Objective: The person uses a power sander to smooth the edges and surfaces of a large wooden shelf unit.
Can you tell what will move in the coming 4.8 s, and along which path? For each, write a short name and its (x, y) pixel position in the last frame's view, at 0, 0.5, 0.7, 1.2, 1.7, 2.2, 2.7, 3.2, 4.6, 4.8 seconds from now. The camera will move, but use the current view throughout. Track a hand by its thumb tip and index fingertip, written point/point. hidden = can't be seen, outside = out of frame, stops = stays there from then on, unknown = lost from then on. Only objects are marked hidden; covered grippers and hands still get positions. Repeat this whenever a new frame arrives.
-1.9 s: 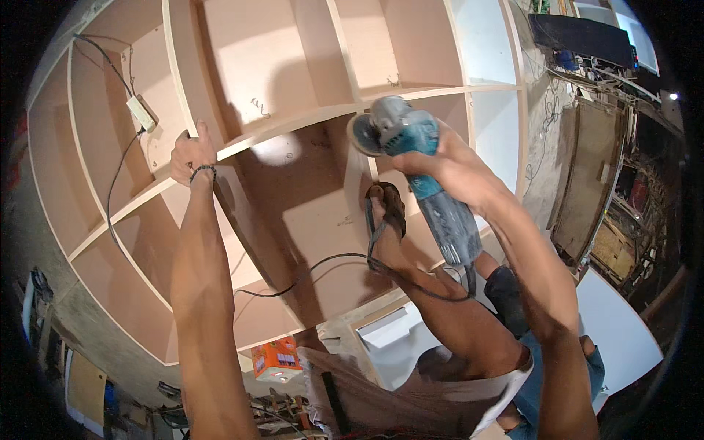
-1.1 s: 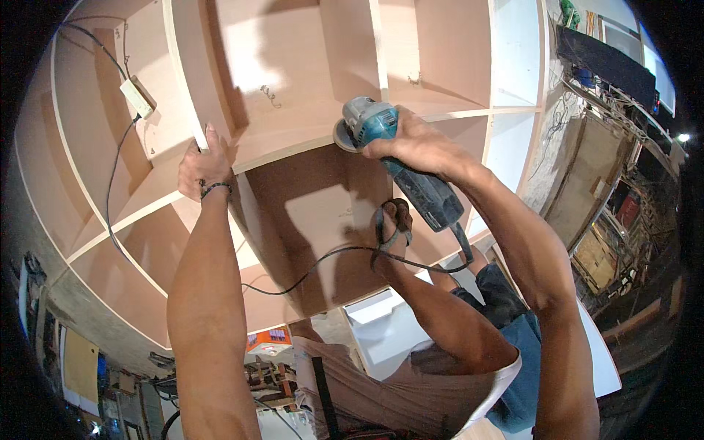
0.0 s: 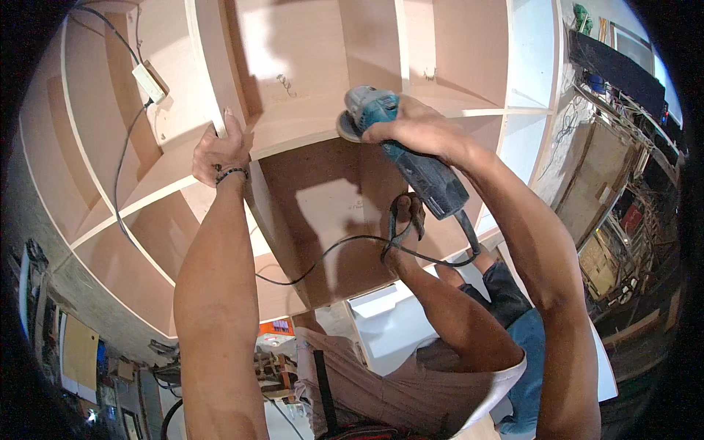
teal corded angle grinder with sanding disc: (405, 152) (483, 241) (488, 259) (488, 270) (488, 271) (500, 269) (470, 299) (224, 286) (143, 227) (139, 230)
left hand: (233, 111)/(220, 129) (229, 106)/(204, 114) (234, 107)/(202, 97) (351, 113)/(347, 114) (323, 121)/(323, 118) (128, 204)/(117, 221) (86, 187)/(80, 195) (91, 182)/(107, 189) (96, 184)/(114, 190) (95, 185)/(113, 187)
right hand: (370, 139)/(397, 122) (482, 224)/(472, 211) (495, 239)/(481, 231) (498, 253)/(483, 245) (503, 253)/(493, 243) (513, 253)/(504, 240) (476, 286)/(471, 254) (197, 295)/(219, 234) (116, 236)/(143, 188) (115, 232)/(139, 200)

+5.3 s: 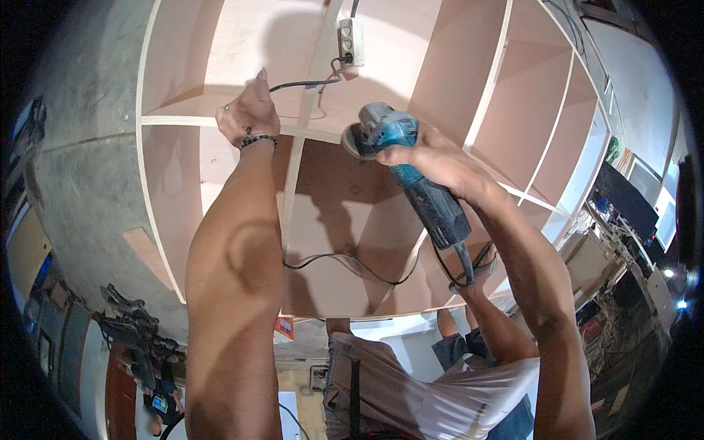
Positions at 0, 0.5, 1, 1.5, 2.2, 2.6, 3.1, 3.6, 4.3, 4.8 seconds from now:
teal corded angle grinder with sanding disc: (414, 176) (422, 177) (384, 164) (379, 164) (455, 189) (512, 200) (481, 199) (481, 198) (438, 181) (480, 215)
left hand: (263, 72)/(259, 88) (263, 73)/(260, 91) (265, 73)/(263, 92) (265, 71)/(263, 95) (264, 70)/(255, 85) (257, 68)/(248, 84) (254, 68)/(247, 89) stops
right hand: (385, 158)/(404, 141) (399, 158)/(419, 140) (351, 140)/(374, 133) (341, 144)/(374, 135) (435, 170)/(440, 156) (502, 174)/(495, 175) (465, 180)/(467, 175) (464, 178)/(470, 171) (419, 159)/(427, 157) (474, 191)/(460, 179)

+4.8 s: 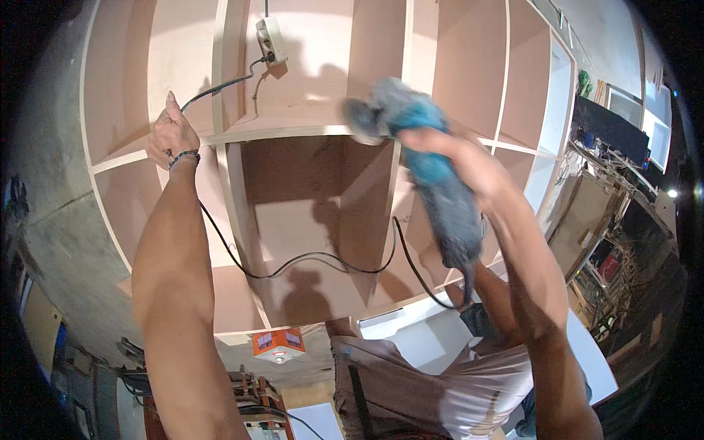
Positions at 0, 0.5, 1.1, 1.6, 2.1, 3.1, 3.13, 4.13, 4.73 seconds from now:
teal corded angle grinder with sanding disc: (431, 167) (496, 281) (497, 289) (493, 287) (480, 236) (438, 143) (438, 143) (379, 133) (421, 139)
left hand: (173, 95)/(178, 115) (172, 82)/(150, 83) (373, 115)/(371, 111) (321, 115)/(312, 109) (220, 89)/(180, 95) (226, 94)/(196, 104) stops
right hand: (407, 138)/(400, 134) (508, 268)/(489, 257) (504, 278)/(491, 268) (501, 276)/(486, 267) (483, 216)/(472, 206) (411, 127)/(414, 117) (410, 127)/(414, 118) (342, 123)/(355, 127) (387, 121)/(396, 120)

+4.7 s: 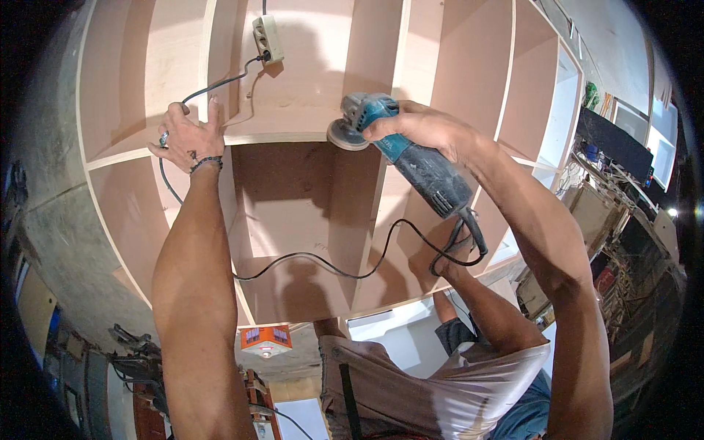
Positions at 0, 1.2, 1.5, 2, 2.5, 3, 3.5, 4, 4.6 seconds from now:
teal corded angle grinder with sanding disc: (400, 151) (419, 156) (419, 156) (376, 146) (403, 166) (481, 324) (469, 336) (466, 337) (460, 334)
left hand: (215, 101)/(188, 109) (214, 101)/(187, 108) (214, 100)/(187, 109) (215, 101)/(188, 109) (216, 100)/(188, 108) (211, 93)/(184, 95) (369, 128)/(358, 118) (297, 119)/(291, 109) (390, 125)/(396, 119)
right hand: (364, 133)/(378, 130) (385, 140)/(400, 131) (385, 140)/(398, 132) (337, 132)/(357, 131) (375, 136)/(373, 139) (489, 316)/(474, 300) (474, 332)/(468, 309) (470, 336)/(460, 314) (463, 331)/(459, 313)

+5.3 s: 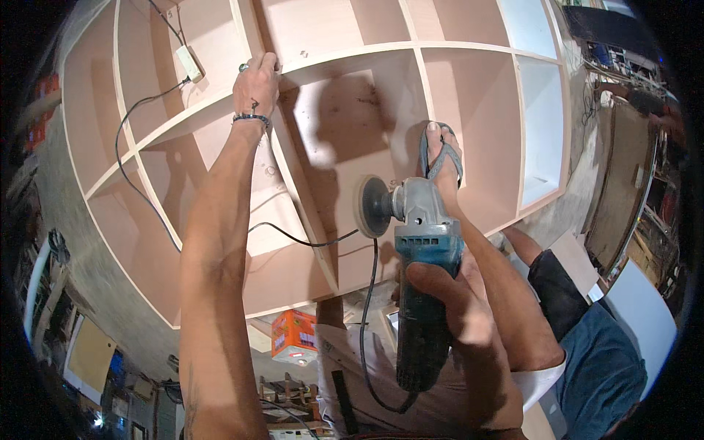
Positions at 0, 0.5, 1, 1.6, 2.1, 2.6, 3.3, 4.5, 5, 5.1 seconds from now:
teal corded angle grinder with sanding disc: (426, 280) (420, 279) (485, 251) (433, 48) (367, 67) (396, 113) (454, 381) (446, 378) (450, 385) (451, 387)
left hand: (272, 74)/(271, 64) (267, 94)/(226, 77) (309, 208)/(291, 191) (316, 181)/(295, 176) (301, 168)/(290, 162) (316, 201)/(299, 192) (267, 310)/(261, 293) (327, 249)/(309, 244) (322, 247)/(308, 248) (323, 242)/(310, 244)
right hand: (411, 270)/(409, 246) (405, 269)/(405, 245) (489, 208)/(462, 202) (390, 53)/(405, 14) (375, 77)/(314, 65) (365, 138)/(369, 74) (445, 384)/(447, 321) (452, 374)/(440, 345) (455, 390)/(442, 349) (459, 393)/(446, 348)

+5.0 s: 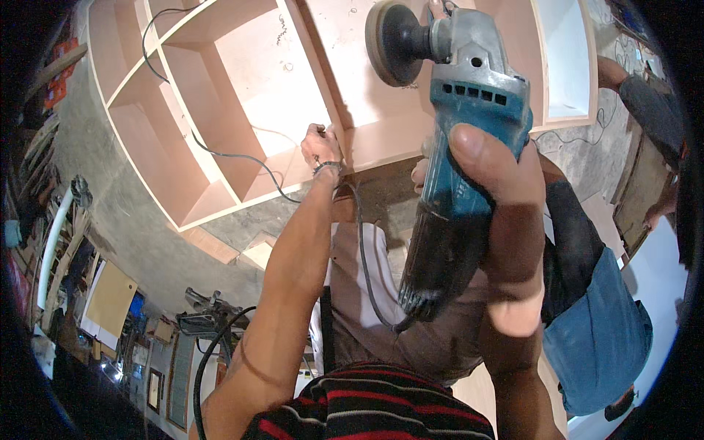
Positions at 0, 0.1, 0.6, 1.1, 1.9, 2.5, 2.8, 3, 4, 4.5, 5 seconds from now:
teal corded angle grinder with sanding disc: (464, 165) (466, 164) (469, 150) (457, 155) (447, 153) (444, 158) (518, 200) (480, 310) outside outside (523, 431)
left hand: (334, 125)/(321, 128) (335, 117)/(322, 122) (323, 112)/(320, 122) (341, 120)/(323, 123) (330, 119)/(312, 116) (305, 115)/(304, 121) (334, 186)/(326, 190) (331, 234)/(327, 228) outside outside (280, 277)/(256, 268)
right hand: (467, 125)/(447, 121) (472, 124)/(451, 116) (468, 110)/(447, 106) (449, 115)/(434, 114) (443, 112)/(438, 111) (435, 107)/(430, 111) (527, 149)/(488, 113) (541, 315)/(449, 196) unknown

